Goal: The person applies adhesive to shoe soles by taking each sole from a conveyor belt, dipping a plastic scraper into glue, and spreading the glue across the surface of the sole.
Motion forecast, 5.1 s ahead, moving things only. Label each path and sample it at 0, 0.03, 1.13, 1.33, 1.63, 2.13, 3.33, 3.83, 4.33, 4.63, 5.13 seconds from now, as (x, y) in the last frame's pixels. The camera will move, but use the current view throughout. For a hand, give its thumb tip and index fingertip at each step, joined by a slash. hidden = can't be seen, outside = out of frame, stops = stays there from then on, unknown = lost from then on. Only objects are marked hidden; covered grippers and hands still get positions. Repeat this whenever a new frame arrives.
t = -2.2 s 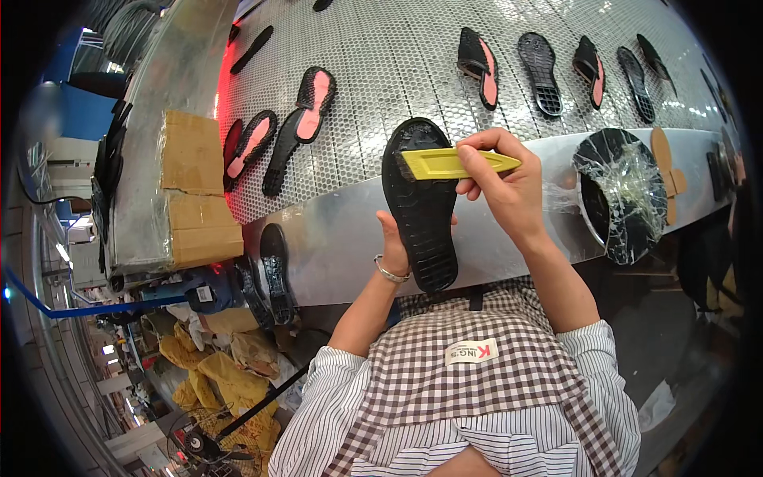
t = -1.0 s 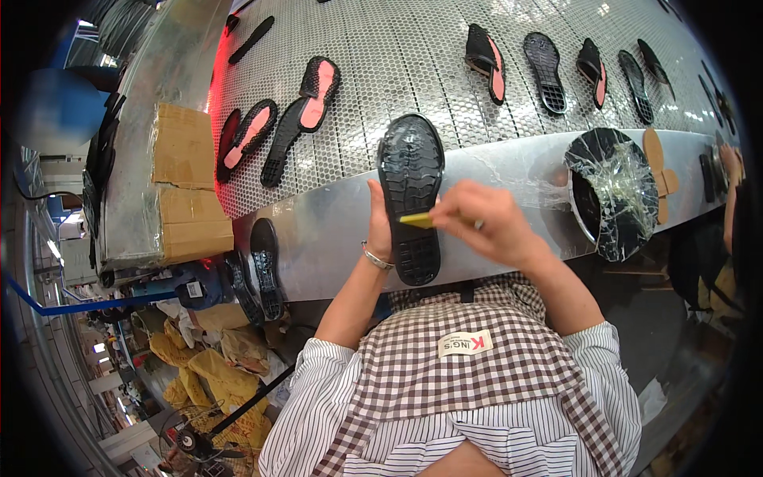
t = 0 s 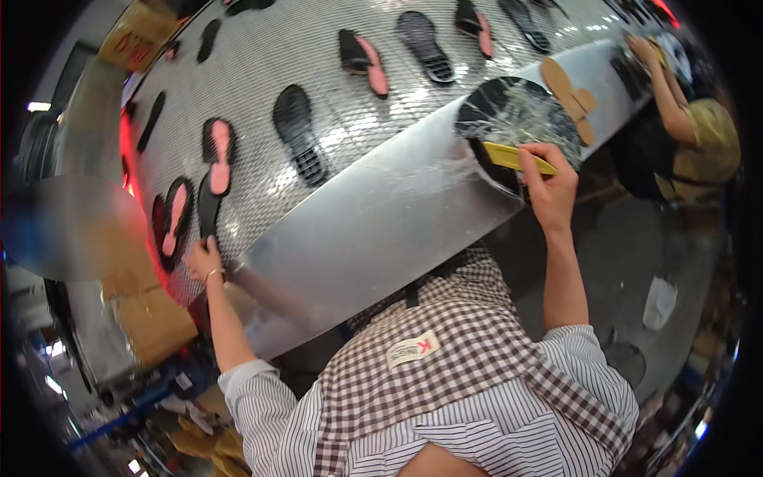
yellow plastic glue scraper: (515, 159) (519, 161) (466, 169) (409, 179) (396, 168) (354, 219) hidden hidden (506, 166) (506, 165) (468, 180)
black rubber shoe sole: (209, 210) (209, 210) (250, 244) (329, 241) (342, 246) (339, 239) (358, 193) (351, 239) (313, 230) (303, 231) (299, 246)
left hand: (213, 238)/(201, 241) (211, 242)/(200, 246) (222, 263)/(263, 247) (287, 254)/(335, 241) (304, 258)/(352, 246) (312, 241)/(350, 230) (323, 230)/(356, 230) (329, 229)/(368, 224) (313, 249)/(293, 207) (316, 253)/(279, 211) (330, 258)/(277, 232)
right hand: (524, 153)/(523, 151) (523, 154)/(523, 151) (485, 155)/(480, 157) (428, 164)/(424, 162) (411, 156)/(407, 156) (362, 204)/(361, 207) (349, 301)/(352, 291) (385, 233)/(383, 228) (511, 160)/(512, 154) (509, 157)/(510, 155) (483, 165)/(479, 166)

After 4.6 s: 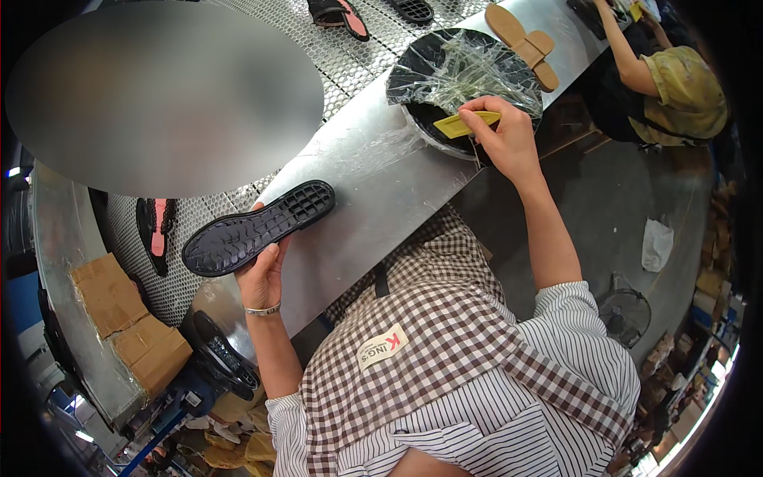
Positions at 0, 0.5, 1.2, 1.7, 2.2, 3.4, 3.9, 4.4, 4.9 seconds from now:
yellow plastic glue scraper: (463, 123) (415, 145) (328, 171) (319, 187) (293, 213) (265, 260) (258, 215) (245, 223) (248, 199)
black rubber shoe sole: (259, 228) (250, 247) (252, 266) (262, 261) (272, 237) (287, 228) (278, 232) (246, 296) (260, 285)
left hand: (276, 247)/(236, 212) (291, 250)/(237, 233) (310, 257)/(231, 255) (319, 253)/(245, 248) (338, 223)/(284, 214) (342, 232)/(333, 217) (326, 228)/(295, 194) (227, 307)/(271, 247) (235, 294)/(289, 240)
right hand: (464, 114)/(466, 112) (428, 127)/(425, 128) (337, 153)/(334, 154) (325, 169)/(324, 170) (298, 196)/(296, 199) (259, 248)/(263, 248) (254, 207)/(255, 205) (242, 205)/(243, 203) (245, 183)/(247, 183)

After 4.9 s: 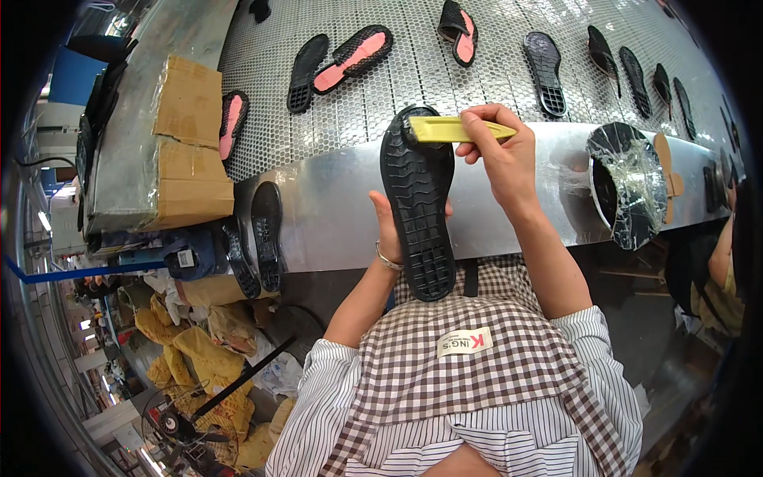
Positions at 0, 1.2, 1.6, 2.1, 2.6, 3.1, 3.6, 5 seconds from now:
yellow plastic glue scraper: (455, 129) (443, 147) (508, 167) (602, 199) (609, 206) (603, 203) (559, 172) (463, 214)
black rubber shoe sole: (420, 203) (438, 140) (424, 74) (445, 71) stops
black rubber shoe sole: (305, 74) (305, 74) (305, 74) (305, 74) (285, 62) (521, 122) (466, 178) (438, 160)
left hand: (358, 194)/(441, 188) (389, 106)/(446, 116) (387, 66)/(412, 87) (299, 71)/(290, 71) (257, 77)/(247, 75) (306, 124)/(354, 117) (404, 168)/(454, 182) (414, 138)/(453, 141)
right hand: (468, 115)/(463, 117) (458, 161)/(463, 152) (516, 173)/(519, 167) (610, 205)/(611, 202) (618, 206)/(617, 205) (611, 198)/(609, 199) (584, 168)/(577, 163) (473, 198)/(469, 203)

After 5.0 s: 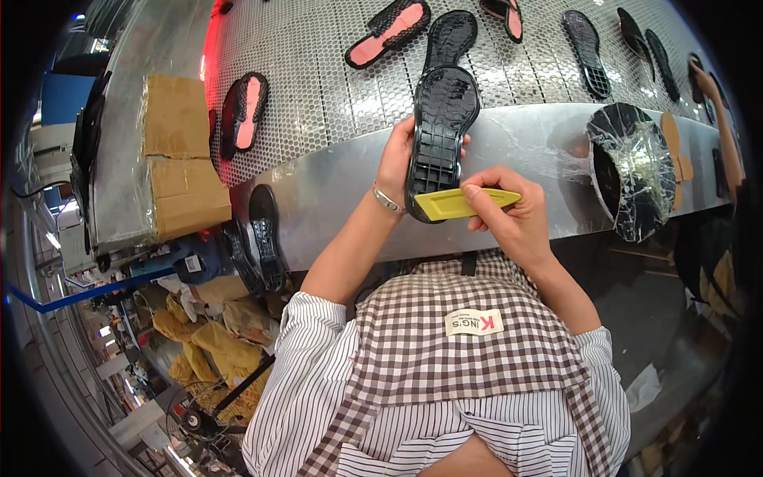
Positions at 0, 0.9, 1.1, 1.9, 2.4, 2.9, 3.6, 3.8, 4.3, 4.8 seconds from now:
yellow plastic glue scraper: (463, 202) hidden hidden (619, 189) (598, 185) (524, 152) (488, 155) (472, 157) (450, 177) (449, 183)
black rubber shoe sole: (439, 143) (497, 144) (455, 206) (445, 144) (427, 153) (420, 169) (431, 164) (439, 149) (433, 142) (445, 156)
left hand: (416, 120)/(457, 122) (444, 145)/(480, 164) (444, 144)/(482, 165) (403, 169)/(375, 112) (422, 191)/(397, 144) (437, 208)/(406, 156) (459, 181)/(438, 155) (415, 159)/(434, 147) (430, 171)/(461, 160) (480, 199)/(479, 173)
right hand: (474, 184)/(470, 190) (453, 229)/(457, 219) (494, 184)/(496, 174) (625, 184)/(625, 183) (619, 180)/(613, 179) (547, 145)/(540, 143) (509, 148)/(501, 145) (493, 148)/(484, 147) (469, 165)/(461, 166) (459, 168)/(460, 169)

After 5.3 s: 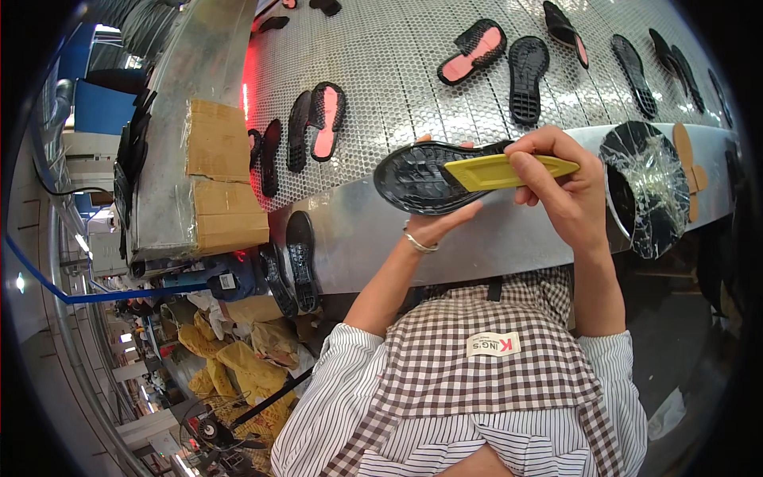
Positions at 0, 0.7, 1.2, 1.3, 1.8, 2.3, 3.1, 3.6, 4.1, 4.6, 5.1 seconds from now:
yellow plastic glue scraper: (503, 171) (471, 155) (496, 137) (504, 136) (458, 212) (475, 180) (510, 144) (459, 214) (593, 206) (629, 207) (623, 208)
black rubber shoe sole: (445, 175) (443, 196) (452, 200) (451, 201) (441, 195) (446, 205) (458, 212) (440, 163) (453, 92) stops
black rubber shoe sole: (298, 131) (298, 131) (298, 131) (298, 131) (298, 131) (298, 131) (298, 131) (298, 131) (298, 131) (321, 127) (527, 151)
left hand: (479, 210)/(442, 144) (389, 196)/(462, 184) (401, 196)/(470, 191) (402, 196)/(470, 191) (390, 179)/(457, 179) (401, 177)/(467, 185) (415, 186)/(477, 200) (404, 129)/(457, 135) (322, 121)/(319, 119) (306, 133)/(293, 127) (296, 154)/(338, 138)
right hand: (517, 162)/(512, 161) (486, 141)/(480, 142) (514, 127)/(507, 127) (518, 127)/(513, 127) (468, 204)/(471, 199) (484, 159)/(482, 163) (524, 131)/(520, 133) (481, 222)/(482, 217) (605, 208)/(603, 204) (638, 207)/(638, 206) (631, 204)/(631, 203)

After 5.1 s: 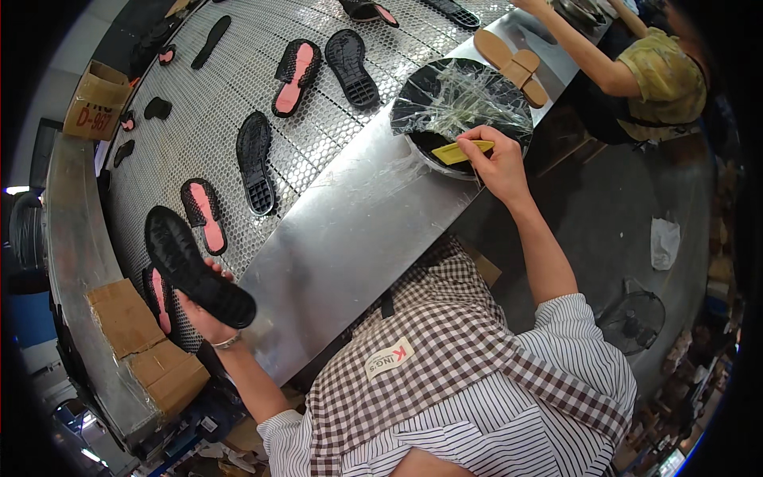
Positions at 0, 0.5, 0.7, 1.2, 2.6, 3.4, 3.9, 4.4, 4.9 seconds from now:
yellow plastic glue scraper: (460, 150) (458, 148) (410, 164) (348, 179) hidden (433, 139) (455, 148) (406, 185) (353, 197)
black rubber shoe sole: (197, 270) (263, 259) (285, 263) (310, 263) (302, 240) (279, 264) (289, 252) (269, 270) (276, 280)
left hand: (177, 290)/(197, 259) (248, 275)/(279, 246) (276, 269)/(316, 244) (297, 268)/(333, 245) (301, 237)/(328, 230) (262, 257)/(291, 231) (298, 267)/(259, 232) (314, 279)/(263, 254) (327, 286)/(279, 266)
right hand: (465, 141)/(466, 140) (462, 135)/(461, 138) (423, 147)/(420, 150) (359, 162)/(356, 163) (327, 305)/(328, 297) (428, 139)/(428, 131) (455, 139)/(457, 136) (419, 163)/(416, 165) (364, 177)/(361, 179)

